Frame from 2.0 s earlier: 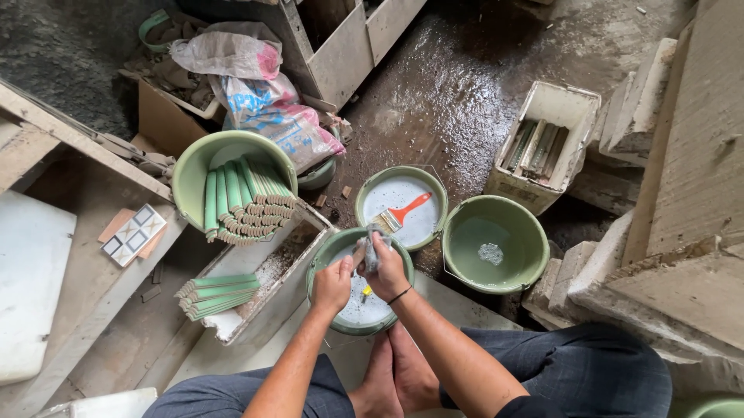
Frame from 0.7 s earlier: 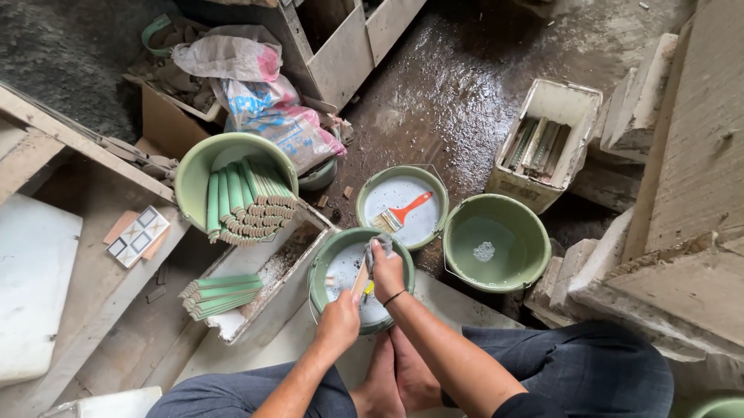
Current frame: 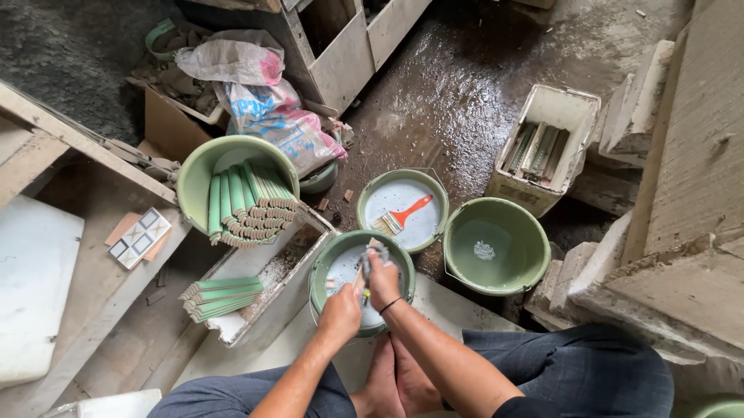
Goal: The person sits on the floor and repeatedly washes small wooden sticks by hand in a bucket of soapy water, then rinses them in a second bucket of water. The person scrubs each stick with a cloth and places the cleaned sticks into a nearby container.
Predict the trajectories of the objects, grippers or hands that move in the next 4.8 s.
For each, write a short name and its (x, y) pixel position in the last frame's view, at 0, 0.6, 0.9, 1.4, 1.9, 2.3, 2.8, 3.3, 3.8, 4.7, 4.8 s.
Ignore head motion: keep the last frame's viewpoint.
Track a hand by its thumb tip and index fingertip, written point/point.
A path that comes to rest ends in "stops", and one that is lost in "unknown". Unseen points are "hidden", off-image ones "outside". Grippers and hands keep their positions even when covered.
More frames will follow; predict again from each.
green and tan stick: (362, 276) (369, 277) (368, 248) (335, 234) (327, 226) (329, 232) (313, 230) (346, 246) (348, 253) (362, 249) (368, 255)
gray scrubbing cloth: (374, 254) (386, 247) (371, 253) (349, 262) (347, 258) (353, 252) (366, 243) (368, 247) (361, 246) (369, 241) (379, 239)
left hand: (355, 289)/(353, 299) (360, 292)/(362, 302) (357, 271)/(357, 279) (331, 201)/(329, 212) (316, 193)/(316, 205) (317, 203)/(318, 215) (281, 230)/(250, 216) (339, 240)/(332, 258) (340, 242)/(345, 257) (350, 242)/(355, 254) (364, 251)/(366, 257)
right hand: (366, 248)/(365, 257) (384, 236)/(379, 243) (364, 250)/(362, 260) (336, 265)/(336, 272) (337, 265)/(339, 272) (338, 260)/(345, 272) (353, 251)/(358, 262) (366, 236)/(357, 247) (358, 237)/(349, 249) (355, 237)/(356, 243) (369, 238)/(369, 245)

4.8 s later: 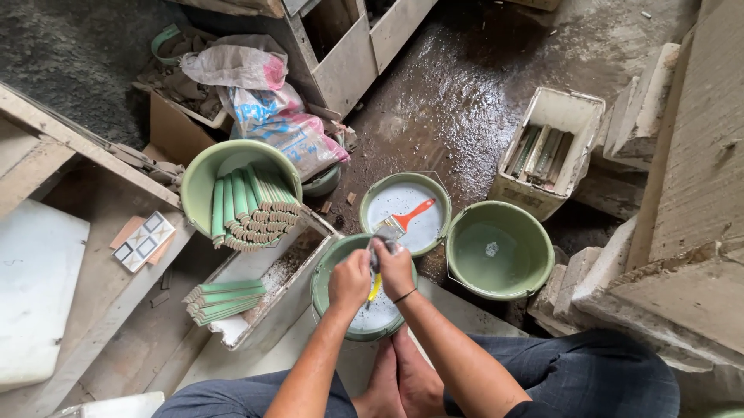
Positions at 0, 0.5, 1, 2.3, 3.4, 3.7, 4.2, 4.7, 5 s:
green and tan stick: (372, 258) (366, 268) (365, 275) (365, 250) (336, 233) (389, 216) (480, 211) (476, 229) (483, 225)
gray scrubbing cloth: (384, 242) (384, 245) (380, 252) (374, 248) (374, 279) (396, 284) stops
left hand: (369, 254)/(371, 260) (357, 282)/(358, 289) (360, 281)/(360, 286) (355, 268)/(354, 276) (287, 195)/(320, 189) (357, 182)/(378, 201) (490, 199)/(492, 205) (490, 227)/(496, 222) (491, 228)/(494, 219)
right hand: (373, 241)/(373, 247) (379, 235)/(375, 239) (373, 246)/(370, 251) (363, 245)/(360, 254) (365, 287)/(378, 280) (465, 201)/(465, 202) (506, 236)/(508, 239) (477, 196)/(471, 204) (509, 221)/(509, 225)

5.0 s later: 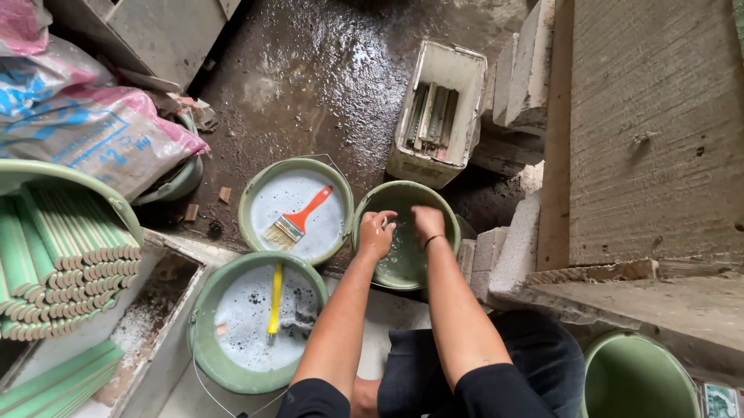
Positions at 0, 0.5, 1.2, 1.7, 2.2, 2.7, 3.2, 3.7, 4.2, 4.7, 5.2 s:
green and tan stick: (385, 222) (375, 227) (373, 225) (376, 220) (376, 222) (375, 223) (384, 226) (400, 205) (379, 224) stops
left hand: (393, 225)/(395, 214) (386, 231)/(389, 219) (380, 225)/(385, 212) (379, 229)/(383, 211) (389, 222)/(388, 215) (382, 229)/(380, 213) (379, 213)/(378, 210) (389, 225)/(376, 205) (385, 223)/(386, 221) (388, 229)/(393, 221) (386, 233)/(394, 223)
right hand: (409, 209)/(409, 213) (374, 209)/(371, 218) (379, 203)/(375, 215) (411, 227)/(411, 227) (383, 196)/(383, 210) (390, 205)/(386, 216) (402, 222)/(404, 225) (432, 180)/(440, 167) (379, 203)/(377, 202) (407, 197)/(402, 207) (413, 208)/(411, 212)

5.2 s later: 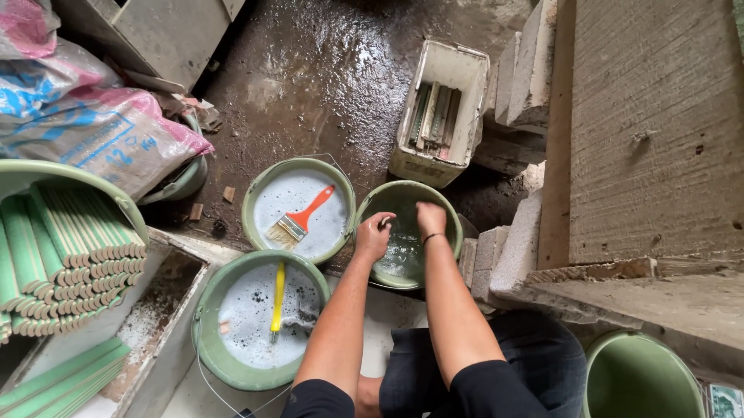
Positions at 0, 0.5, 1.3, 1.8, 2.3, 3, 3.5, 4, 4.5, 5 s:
green and tan stick: (385, 222) (377, 224) (376, 224) (379, 224) (382, 223) (384, 223) (380, 225) (377, 229) (378, 223) (409, 209)
left hand: (388, 228)/(396, 219) (380, 227)/(390, 222) (386, 225)/(380, 214) (385, 229)/(379, 201) (391, 223)/(387, 216) (388, 229)/(393, 214) (388, 228)/(391, 219) (381, 230)/(384, 220) (382, 232)/(380, 208) (421, 212)/(430, 204)
right hand: (415, 204)/(414, 209) (375, 204)/(372, 211) (383, 201)/(379, 209) (403, 202)/(399, 212) (414, 226)/(416, 229) (422, 223)/(423, 224) (401, 193)/(399, 200) (373, 210)/(371, 220) (401, 214)/(394, 220) (444, 179)/(441, 164)

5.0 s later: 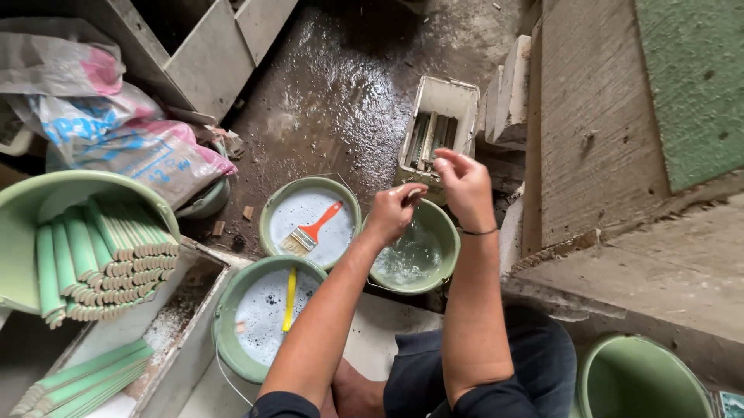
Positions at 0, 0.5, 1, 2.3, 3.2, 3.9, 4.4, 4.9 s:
green and tan stick: (410, 195) (404, 266) (399, 283) (287, 273) (100, 266) (109, 264) hidden hidden
green and tan stick: (241, 327) (241, 327) (241, 327) (241, 327) (241, 327) (241, 327) (256, 319) (267, 313)
left hand: (420, 197)/(428, 190) (408, 267)/(415, 259) (407, 286)/(412, 278) (285, 280)/(286, 273) (137, 287)/(118, 257) (154, 286)/(112, 267) (275, 324)/(276, 325) (266, 316)/(274, 318)
right hand: (436, 164)/(433, 153) (409, 219)/(411, 214) (408, 211)/(407, 205) (407, 213)/(408, 207) (399, 219)/(400, 213) (380, 224)/(380, 218) (296, 335)/(302, 334) (294, 345)/(296, 338)

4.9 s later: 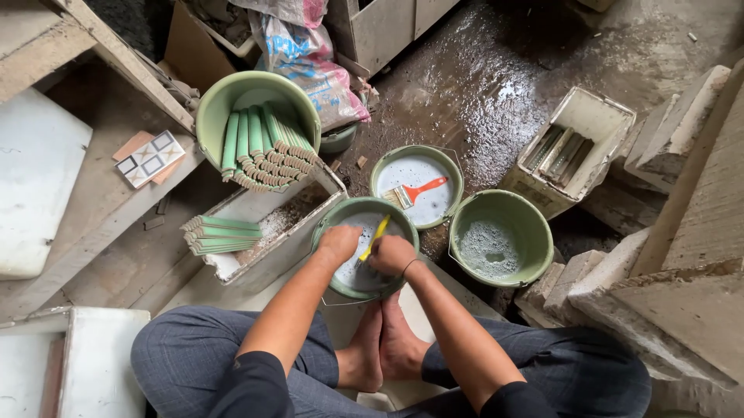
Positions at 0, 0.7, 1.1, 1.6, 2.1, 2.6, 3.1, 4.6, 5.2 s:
gray scrubbing cloth: (379, 266) (365, 214) (368, 221) (377, 216) (371, 222) (371, 227) (370, 228) (378, 216) (366, 218)
green and tan stick: (348, 238) (344, 219) (352, 216) (378, 206) (375, 213) (373, 216) (374, 220) (375, 220) (351, 180)
left hand: (351, 233)/(356, 239) (349, 223)/(344, 215) (352, 218)/(351, 209) (368, 237)/(367, 237) (361, 244)/(360, 251) (357, 245)/(357, 250) (359, 248)/(356, 254) (361, 209)/(358, 205) (345, 141)/(340, 153)
right hand: (369, 259)/(371, 256) (360, 226)/(364, 216) (368, 229)/(367, 208) (371, 218)/(389, 196) (370, 209)/(372, 212) (370, 219)/(369, 223) (369, 215)/(371, 218) (376, 206)/(376, 208) (349, 219)/(353, 218)

